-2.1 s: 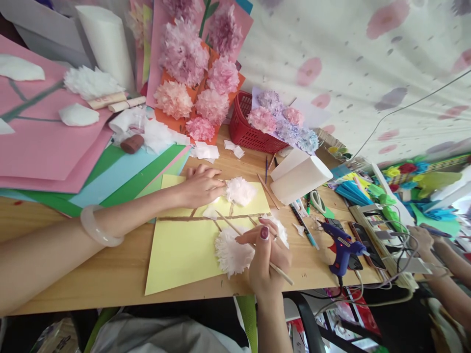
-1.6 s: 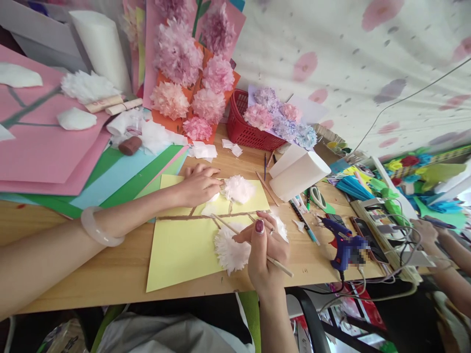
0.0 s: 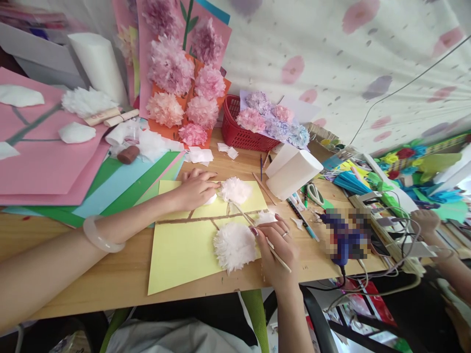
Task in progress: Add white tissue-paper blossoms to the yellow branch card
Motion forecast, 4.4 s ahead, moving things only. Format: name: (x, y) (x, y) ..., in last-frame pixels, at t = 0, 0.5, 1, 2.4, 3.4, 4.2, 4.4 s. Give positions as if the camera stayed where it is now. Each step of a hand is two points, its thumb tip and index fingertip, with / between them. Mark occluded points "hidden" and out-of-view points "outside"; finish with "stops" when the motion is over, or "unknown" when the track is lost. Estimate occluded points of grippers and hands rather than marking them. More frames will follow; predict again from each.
thin wooden stick: (261, 235) (258, 235) (255, 232) (254, 232) (295, 258) (332, 267) (326, 266)
left hand: (214, 187)/(222, 189) (212, 190)/(222, 190) (212, 190)/(221, 190) (211, 191)/(219, 188) (262, 227)/(257, 228) (197, 195)/(186, 197) (202, 211)/(187, 214)
right hand: (258, 230)/(252, 236) (255, 230)/(247, 233) (255, 224)/(246, 231) (253, 224)/(245, 231) (326, 250)/(289, 250) (365, 268)/(332, 267) (355, 262)/(321, 266)

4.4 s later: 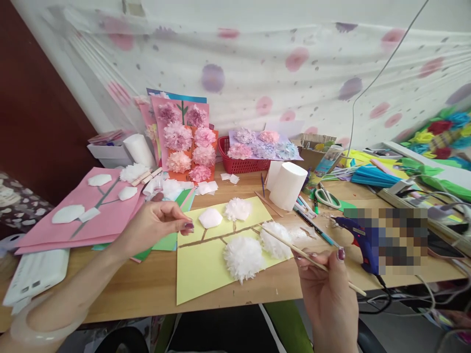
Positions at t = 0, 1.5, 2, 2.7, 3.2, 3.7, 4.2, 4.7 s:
thin wooden stick: (313, 261) hidden hidden (317, 244) (270, 251) (265, 243) (256, 239) (261, 246)
small white tissue piece: hidden hidden hidden (207, 211) (233, 224) (238, 217) (234, 215) hidden

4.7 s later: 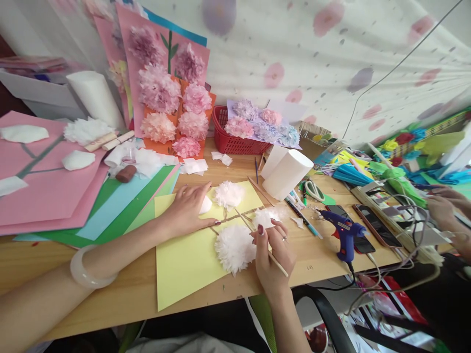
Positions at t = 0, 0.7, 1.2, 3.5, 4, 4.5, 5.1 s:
thin wooden stick: (261, 241) (250, 235) (275, 247) (308, 251) (293, 257) (278, 247) (287, 253)
small white tissue piece: hidden hidden hidden (159, 164) (231, 212) (239, 211) (235, 215)
left hand: (217, 219)/(212, 185) (217, 219)/(214, 187) (218, 218)/(219, 191) (162, 168)/(159, 163) (226, 216)/(233, 208) (235, 209)/(238, 202) (237, 211)/(234, 204)
right hand: (260, 231)/(254, 242) (249, 226)/(247, 239) (286, 237)/(266, 250) (313, 236)/(310, 245) (307, 246)/(281, 260) (281, 236)/(268, 249) (300, 241)/(276, 255)

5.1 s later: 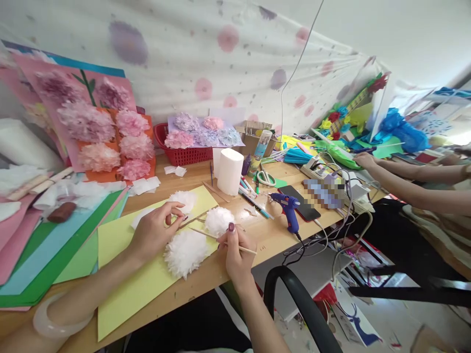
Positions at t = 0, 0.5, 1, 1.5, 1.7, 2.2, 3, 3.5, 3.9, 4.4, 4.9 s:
thin wooden stick: (223, 240) (215, 212) (182, 228) (180, 228) (181, 229) (180, 227) (177, 224) (175, 222) (176, 223) (177, 224) (177, 218)
smartphone in a reddish case: (322, 192) (322, 192) (322, 192) (319, 191) (314, 189) (299, 199) (302, 200) (302, 200) (302, 200) (298, 196) (300, 202)
small white tissue piece: (183, 221) (189, 227) hidden hidden hidden hidden (193, 226) (193, 223) (192, 222) hidden hidden
left hand: (182, 216)/(182, 210) (186, 223)/(186, 208) (186, 228)/(182, 226) (188, 228)/(183, 227) (188, 228)/(184, 227) (187, 228)/(183, 227) (186, 226)/(181, 223) (184, 224)/(179, 221) (184, 223)/(179, 222) (184, 223)/(180, 223) (182, 221)/(178, 214)
right hand: (231, 226)/(217, 245) (230, 230)/(216, 227) (318, 191)/(318, 188) (318, 198)/(328, 194) (312, 194)/(323, 199) (295, 210)/(313, 205) (331, 219)/(323, 218) (338, 205)/(321, 205) (335, 202)/(322, 201) (289, 196)/(306, 184) (212, 240)/(212, 204)

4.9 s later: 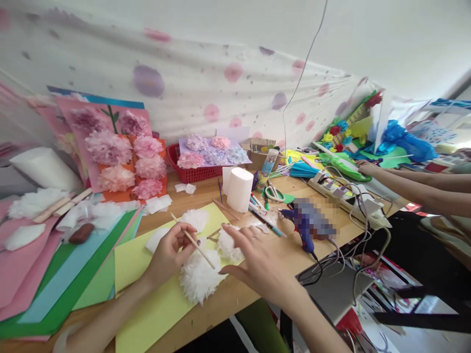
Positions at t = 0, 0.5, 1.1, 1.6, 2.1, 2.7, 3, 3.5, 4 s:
thin wooden stick: (193, 240) (225, 222) (236, 258) (231, 257) (223, 254) (218, 252) (215, 253) (219, 257) (227, 261)
small white tissue piece: hidden hidden (198, 240) (198, 232) (190, 231) hidden hidden hidden hidden
left hand: (198, 243)/(193, 235) (188, 232)/(183, 217) (195, 238)/(194, 227) (195, 236)/(195, 225) (191, 232)/(190, 222) (191, 248)/(181, 214) stops
right hand: (230, 263)/(229, 226) (247, 235)/(226, 239) (259, 245)/(243, 278) (250, 249)/(237, 278) (236, 246)/(226, 270) (228, 245)/(221, 268) (221, 246)/(219, 268) (227, 250)/(224, 272) (237, 252)/(232, 279)

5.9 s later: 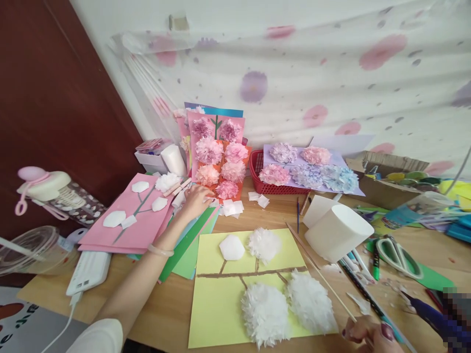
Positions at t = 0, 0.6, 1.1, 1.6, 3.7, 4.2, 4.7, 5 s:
thin wooden stick: hidden (356, 324) (311, 326) (295, 300) hidden hidden (339, 325) (340, 340)
small white tissue piece: hidden (217, 204) (258, 255) (264, 252) hidden hidden hidden hidden
left hand: (211, 200)/(214, 198) (217, 201)/(213, 200) (254, 253)/(250, 255) (258, 245)/(256, 248) (190, 196)/(190, 197) (191, 196)/(191, 195) unknown

